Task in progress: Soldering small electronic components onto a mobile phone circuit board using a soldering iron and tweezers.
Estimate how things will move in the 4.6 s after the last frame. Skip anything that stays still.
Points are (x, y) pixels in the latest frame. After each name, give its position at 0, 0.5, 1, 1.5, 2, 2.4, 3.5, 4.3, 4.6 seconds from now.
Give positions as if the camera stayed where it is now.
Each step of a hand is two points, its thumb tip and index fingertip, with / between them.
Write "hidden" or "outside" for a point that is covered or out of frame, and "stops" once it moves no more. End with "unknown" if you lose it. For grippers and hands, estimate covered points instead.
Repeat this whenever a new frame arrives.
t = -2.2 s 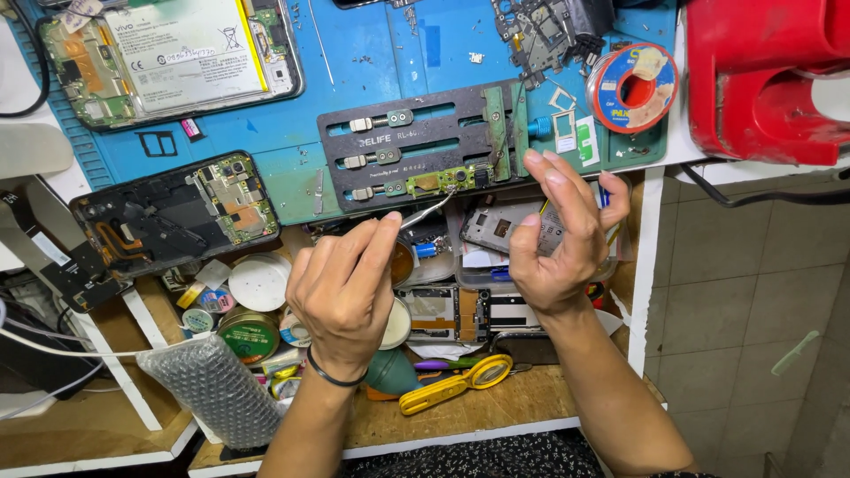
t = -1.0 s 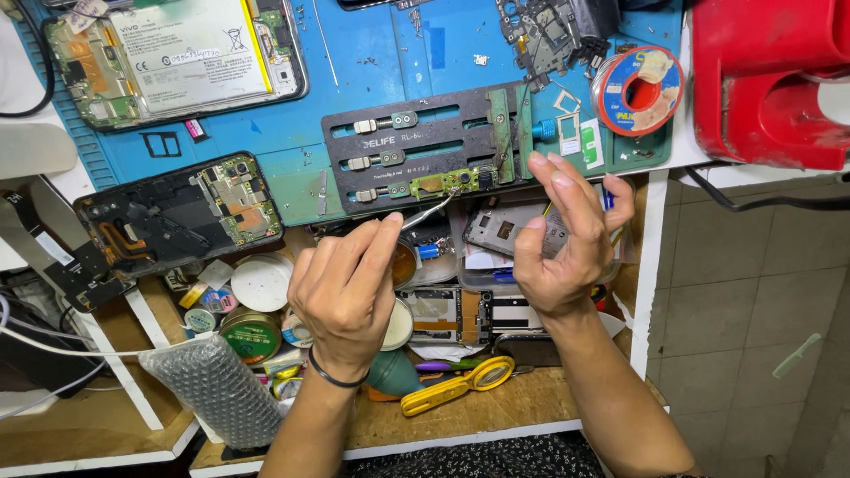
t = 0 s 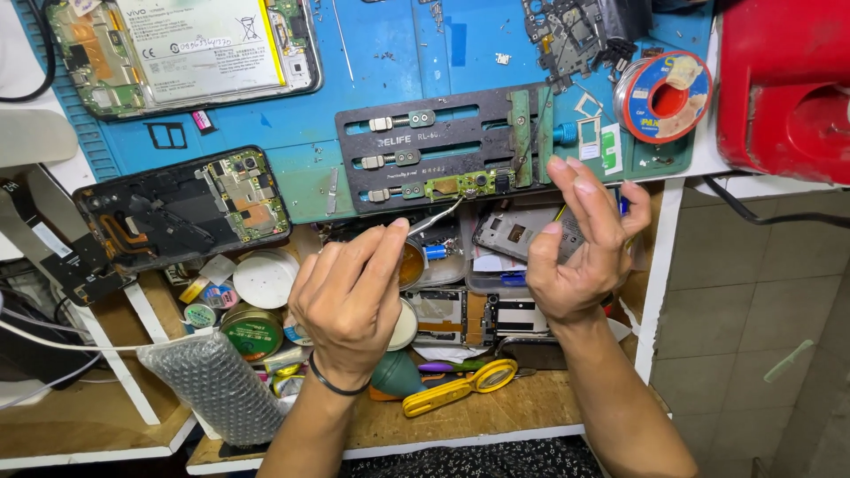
metal curved-tip tweezers: (417, 227) (419, 226) (420, 226) (425, 227) (427, 226) (428, 224) (427, 225) (465, 345) (434, 361)
left hand: (393, 245)/(407, 224) (393, 244)/(407, 223) (396, 243)/(407, 223) (399, 245)/(412, 225) (398, 245)/(414, 223) (397, 245)/(414, 220) (396, 245)/(413, 220) (467, 375)/(441, 325) (431, 398)/(424, 336)
right hand: (549, 220)/(567, 186) (551, 222)/(569, 185) (551, 220)/(569, 186) (552, 221)/(568, 188) (553, 220)/(569, 187) (554, 221)/(570, 188) (555, 222)/(571, 187) (577, 259)/(574, 284) (660, 240)/(696, 162)

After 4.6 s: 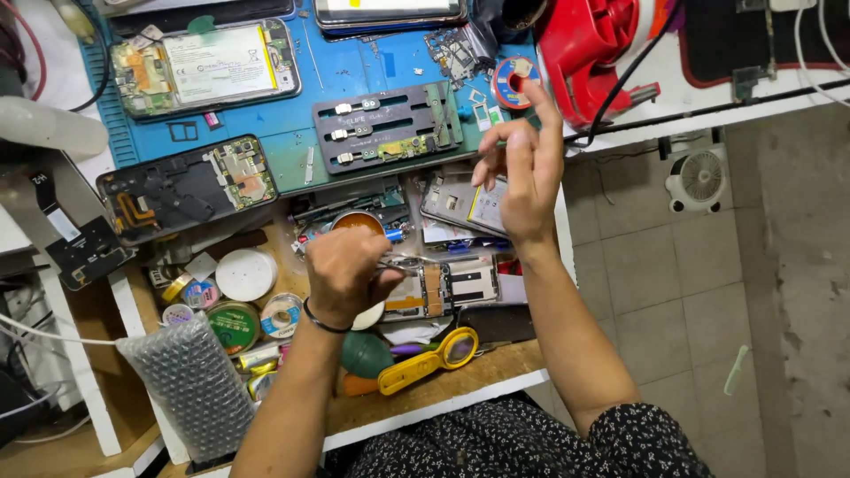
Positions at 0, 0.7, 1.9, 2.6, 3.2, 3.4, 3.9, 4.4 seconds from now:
metal curved-tip tweezers: (396, 263) (381, 272) (532, 74) (537, 84) (523, 93) (536, 78) (520, 87) hidden
blue-handled soldering iron: hidden (700, 67) (791, 215) (786, 214) (779, 211) (781, 209) (780, 209) (766, 203)
left hand: (396, 281)/(387, 255) (391, 291)/(376, 259) (517, 82)/(499, 76) (530, 104)/(500, 91) (511, 101)/(491, 96) (512, 95)/(502, 88) (499, 106)/(487, 93) unknown
right hand: (519, 130)/(524, 84) (706, 42)/(672, 39) (789, 258)/(811, 219) (788, 253)/(811, 213) (785, 253)/(808, 211) (785, 253)/(807, 211) (785, 252)/(806, 210) (770, 243)/(808, 205)

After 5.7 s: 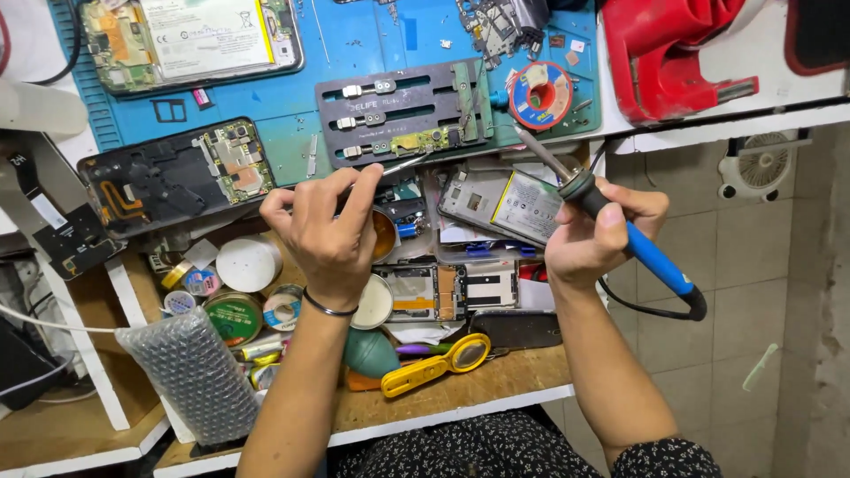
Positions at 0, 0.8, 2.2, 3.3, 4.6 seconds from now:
blue-handled soldering iron: (604, 212) (595, 212) (580, 204) (568, 209) (531, 207)
right hand: (611, 205)/(605, 190) (600, 207)/(595, 191) (577, 196)/(574, 185) (572, 203)/(564, 191) (532, 203)/(524, 190)

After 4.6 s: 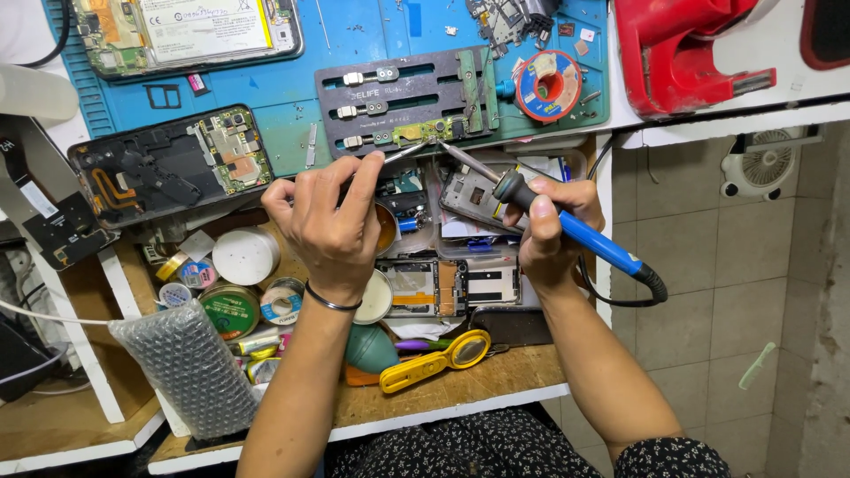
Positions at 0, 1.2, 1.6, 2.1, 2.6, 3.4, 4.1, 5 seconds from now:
blue-handled soldering iron: (538, 203) (539, 203) (541, 204) (539, 204) (540, 206) (534, 205) (535, 205) (706, 108)
right hand: (539, 200)/(531, 186) (538, 200)/(531, 188) (539, 200)/(532, 187) (537, 198)/(530, 187) (538, 203)/(533, 193) (534, 203)/(529, 193) (536, 202)/(531, 192) (712, 94)/(708, 95)

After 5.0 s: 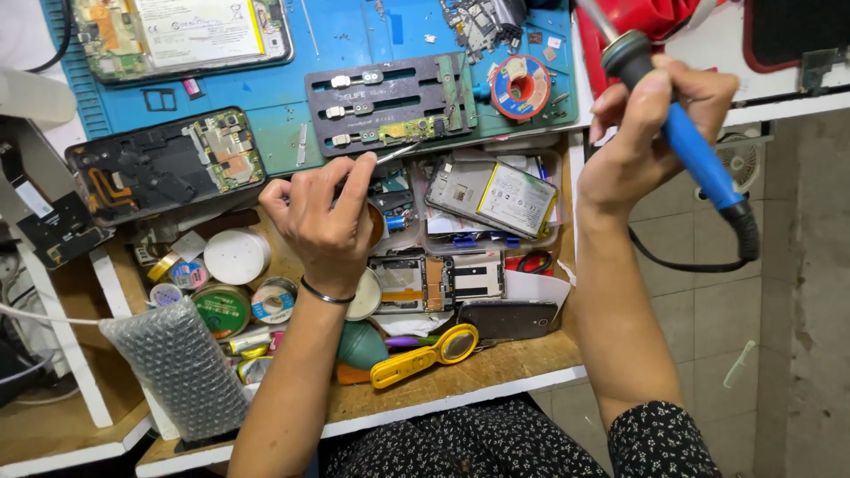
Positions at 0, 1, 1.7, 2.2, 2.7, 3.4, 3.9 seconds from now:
metal curved-tip tweezers: (384, 158) (363, 161) (380, 151) (375, 160) (380, 157) stops
blue-handled soldering iron: (653, 96) (626, 17) (643, 10) (641, 25) (578, 199) (547, 204) (558, 201)
left hand: (341, 176)/(368, 156) (320, 182)/(348, 157) (335, 174)/(363, 155) (330, 181)/(359, 154) (343, 169)/(368, 153) stops
right hand: (656, 82)/(655, 86) outside/(596, 2) outside/(611, 22) outside/(599, 10) (584, 194)/(583, 178) (549, 201)/(541, 185) (562, 193)/(555, 180)

